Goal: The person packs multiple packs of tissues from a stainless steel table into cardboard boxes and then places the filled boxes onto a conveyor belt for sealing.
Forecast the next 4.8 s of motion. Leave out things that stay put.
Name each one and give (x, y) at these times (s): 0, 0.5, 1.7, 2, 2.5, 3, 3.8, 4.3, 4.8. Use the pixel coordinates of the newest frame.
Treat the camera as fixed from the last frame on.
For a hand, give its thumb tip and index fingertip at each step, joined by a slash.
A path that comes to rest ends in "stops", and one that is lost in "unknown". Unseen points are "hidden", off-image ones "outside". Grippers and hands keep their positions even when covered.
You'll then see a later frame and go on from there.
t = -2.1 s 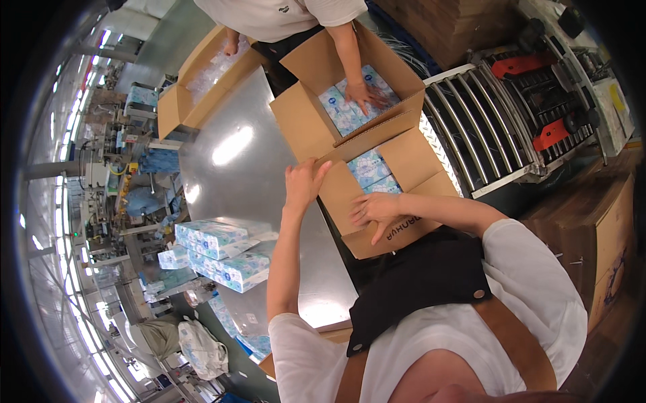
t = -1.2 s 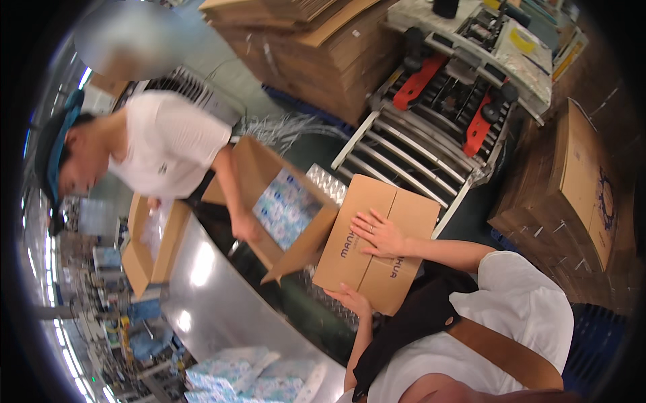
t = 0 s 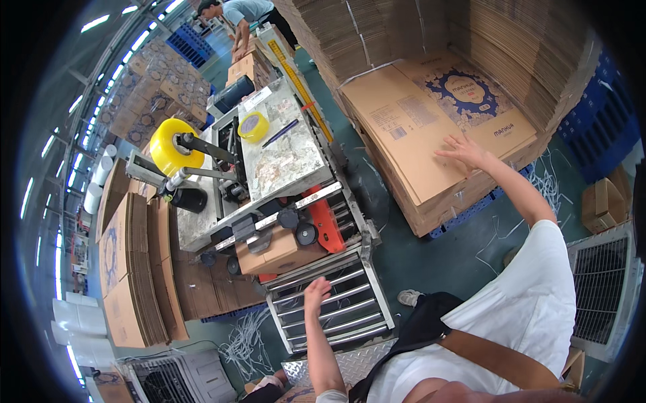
brown cardboard box: (439, 119) (450, 118) (442, 326) (394, 396) outside outside (346, 382) outside outside
left hand: (322, 278)/(324, 278) (396, 229)/(387, 217) outside/(375, 400) outside outside outside outside outside outside
right hand: (470, 180)/(438, 150) (468, 178)/(431, 154) (562, 259)/(574, 212) (489, 383)/(454, 380) outside outside (297, 338)/(281, 333) outside (343, 371)/(348, 371)

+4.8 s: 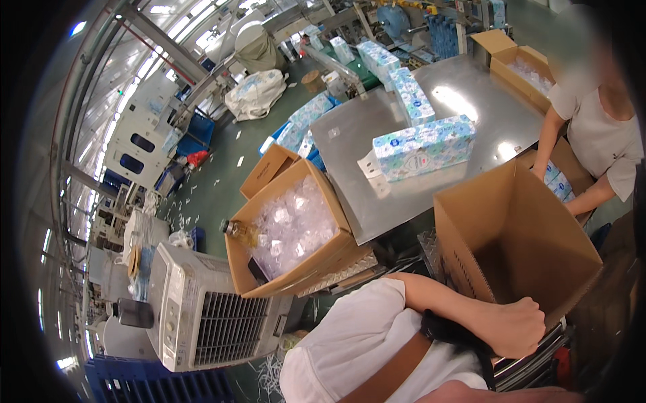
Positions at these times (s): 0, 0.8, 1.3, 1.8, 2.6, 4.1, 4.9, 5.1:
brown cardboard box: (510, 252) (481, 258) (482, 260) (491, 260) stops
three blue tissue packs: hidden hidden hidden hidden (411, 117) (506, 235) (494, 253) (484, 254)
left hand: (521, 345)/(514, 337) (452, 306)/(463, 291) (439, 311)/(459, 306) (433, 130)/(410, 101) (389, 152)/(380, 128) (462, 264)/(471, 248) (459, 239)/(483, 243) (464, 246)/(475, 250)
right hand: (511, 304)/(503, 294) (533, 294)/(549, 283) (537, 292)/(555, 280) (513, 230)/(531, 201) (455, 141)/(458, 147) (522, 233)/(536, 217) (462, 301)/(487, 261) (459, 299)/(480, 264)

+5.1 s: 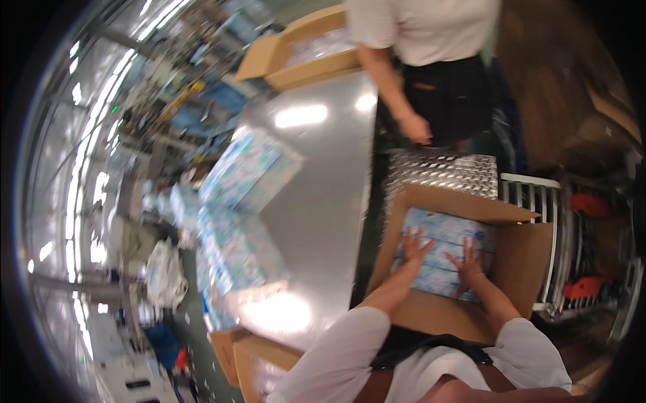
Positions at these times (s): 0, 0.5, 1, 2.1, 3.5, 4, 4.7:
brown cardboard box: (459, 262) (463, 253) (433, 262) stops
three blue tissue packs: (444, 254) (407, 286) (407, 286) (407, 286) (407, 286) (407, 286) hidden
three blue tissue packs: hidden hidden hidden (214, 271) (259, 264) (239, 289) (436, 312)
left hand: (421, 253)/(432, 244) (296, 336)/(287, 334) (298, 347)/(297, 349) (343, 315)/(346, 301) (264, 285)/(264, 272) (259, 318)/(253, 297) (412, 328)/(432, 323)
right hand: (459, 297)/(448, 254) (399, 274)/(398, 246) (411, 280)/(400, 266) (427, 241)/(418, 228) (302, 231)/(315, 222) (297, 262)/(288, 231) (451, 246)/(454, 222)

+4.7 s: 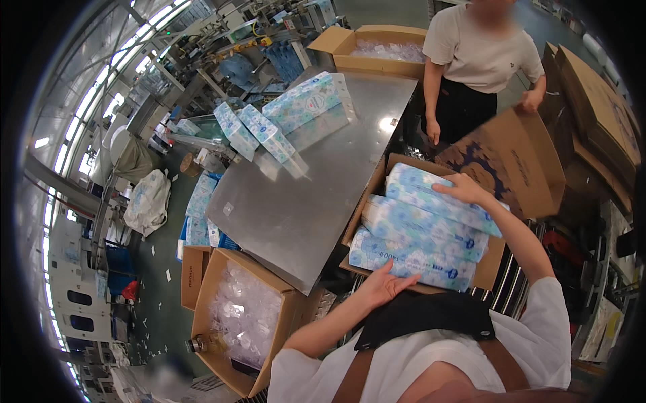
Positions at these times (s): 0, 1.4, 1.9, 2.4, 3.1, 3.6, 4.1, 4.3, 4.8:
brown cardboard box: (424, 232) (424, 232) (413, 215) (417, 212) (581, 259) (589, 286) (583, 306) (583, 306) hidden
three blue tissue packs: (422, 230) (410, 225) (416, 208) hidden hidden hidden hidden hidden hidden
flattened printed cardboard box: hidden outside outside outside outside outside outside outside (550, 394)
left hand: (395, 257)/(411, 265) (426, 251)/(434, 216) (405, 226)/(403, 210) (373, 217)/(372, 201) (525, 251)/(516, 237) (546, 252)/(534, 251) (433, 262)/(428, 252) (424, 269)/(422, 258) (494, 284)/(499, 236)
right hand: (439, 184)/(442, 181) (484, 246)/(509, 237) (430, 253)/(443, 238) (420, 234)/(436, 213) (559, 257)/(568, 250) (496, 396)/(524, 384) outside outside (553, 343)/(579, 339)

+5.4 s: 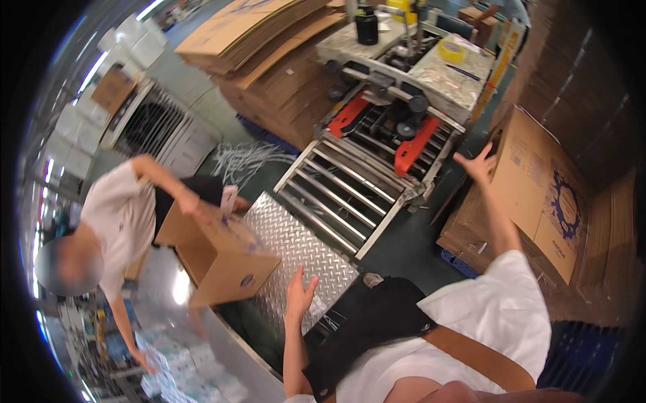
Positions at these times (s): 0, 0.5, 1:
left hand: (318, 282)/(303, 272) (348, 305)/(340, 303) (334, 288)/(330, 290)
right hand: (455, 160)/(487, 145) (463, 197)/(460, 183) (502, 226)/(501, 184)

